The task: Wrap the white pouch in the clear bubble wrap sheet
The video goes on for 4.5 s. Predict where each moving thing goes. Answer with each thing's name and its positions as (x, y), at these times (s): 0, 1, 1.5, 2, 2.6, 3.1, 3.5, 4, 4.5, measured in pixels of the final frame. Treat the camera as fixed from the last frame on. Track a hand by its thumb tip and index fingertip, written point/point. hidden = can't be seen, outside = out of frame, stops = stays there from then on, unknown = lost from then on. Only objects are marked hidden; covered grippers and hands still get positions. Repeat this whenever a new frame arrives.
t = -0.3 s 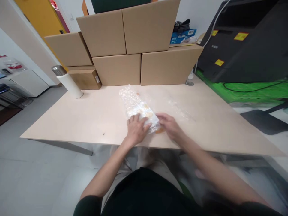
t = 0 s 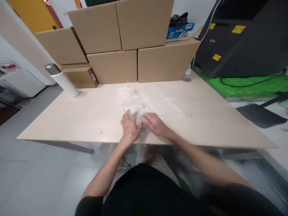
white pouch with yellow spots: (139, 114) (149, 106) (143, 107) (145, 105) (152, 121) (139, 106) (138, 105) (139, 106) (141, 105)
clear bubble wrap sheet: (146, 107) (152, 103) (147, 101) (144, 102) (154, 121) (141, 109) (140, 107) stops
left hand: (142, 121)/(137, 113) (152, 112)/(149, 104) (144, 110)/(135, 102) (155, 111)/(144, 103) (132, 103)/(134, 99) (136, 104)/(125, 99) (137, 114)/(130, 99) (136, 117)/(131, 100) (142, 121)/(141, 105)
right hand: (144, 118)/(141, 117) (153, 108)/(148, 110) (148, 104)/(138, 107) (154, 103)/(158, 102) (159, 114)/(158, 112) (145, 100)/(148, 96) (144, 112)/(142, 99) (144, 115)/(142, 99) (154, 96)/(154, 98)

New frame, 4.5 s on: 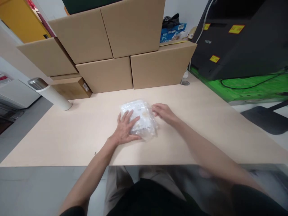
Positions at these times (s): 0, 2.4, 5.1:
white pouch with yellow spots: (138, 117) (129, 124) (104, 123)
clear bubble wrap sheet: (140, 119) (147, 118) (136, 120)
left hand: (140, 136)/(138, 117) (111, 136)/(110, 131) (96, 127)/(95, 125)
right hand: (152, 106)/(152, 108) (164, 99)/(172, 91) (103, 124)/(104, 125)

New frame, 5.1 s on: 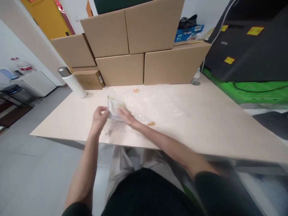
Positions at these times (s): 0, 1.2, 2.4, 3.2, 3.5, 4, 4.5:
white pouch with yellow spots: (116, 109) (136, 110) (160, 108) (146, 110) stops
clear bubble wrap sheet: (144, 110) (144, 106) (159, 106) (148, 113) (148, 113) (148, 114) (148, 111)
left hand: (109, 111)/(108, 110) (123, 105)/(124, 104) (160, 109)/(158, 100) (139, 107)/(133, 99) (143, 117)/(138, 104) (142, 122)/(136, 104) (151, 122)/(152, 115)
right hand: (115, 110)/(116, 112) (138, 103)/(135, 107) (157, 103)/(162, 104) (151, 105)/(153, 99) (152, 119)/(150, 104) (152, 121)/(150, 105) (162, 103)/(162, 100)

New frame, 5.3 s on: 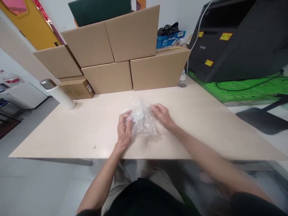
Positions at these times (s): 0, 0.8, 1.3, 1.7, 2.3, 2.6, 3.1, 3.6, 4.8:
white pouch with yellow spots: (138, 118) (123, 119) (123, 119) (125, 120) (100, 122) (96, 128) (101, 126) (100, 124) (135, 116)
clear bubble wrap sheet: (143, 119) (139, 111) (131, 115) (128, 120) (128, 120) (128, 120) (131, 123) (129, 122) (140, 111)
right hand: (151, 106)/(152, 110) (151, 114)/(153, 112) (157, 115)/(160, 113) (137, 122)/(136, 116) (115, 128)/(115, 120) (111, 132)/(108, 127) (103, 133)/(100, 129) (99, 130)/(100, 127) (136, 115)/(133, 116)

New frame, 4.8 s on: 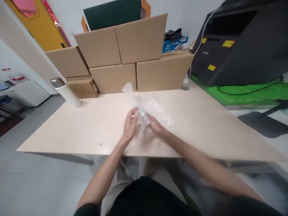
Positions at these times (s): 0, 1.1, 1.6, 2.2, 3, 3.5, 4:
white pouch with yellow spots: (141, 114) (151, 130) (140, 117) (140, 119) (140, 117) (140, 116) (147, 118)
clear bubble wrap sheet: (146, 110) (153, 132) (142, 121) (142, 121) (142, 121) (142, 120) (148, 121)
left hand: (137, 113)/(138, 109) (127, 108)/(140, 109) (131, 111)/(126, 107) (136, 131)/(132, 110) (130, 118)/(125, 113) (128, 110)/(129, 110) (136, 111)/(130, 104)
right hand: (143, 113)/(138, 115) (158, 120)/(156, 116) (144, 112)/(148, 107) (146, 129)/(142, 112) (152, 111)/(151, 109) (152, 119)/(154, 116) (155, 109)/(154, 108)

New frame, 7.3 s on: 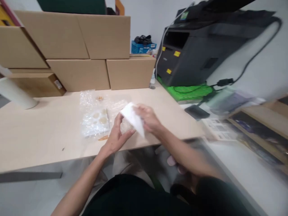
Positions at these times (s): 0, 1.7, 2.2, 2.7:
white tissue: (133, 118) hidden hidden (84, 151)

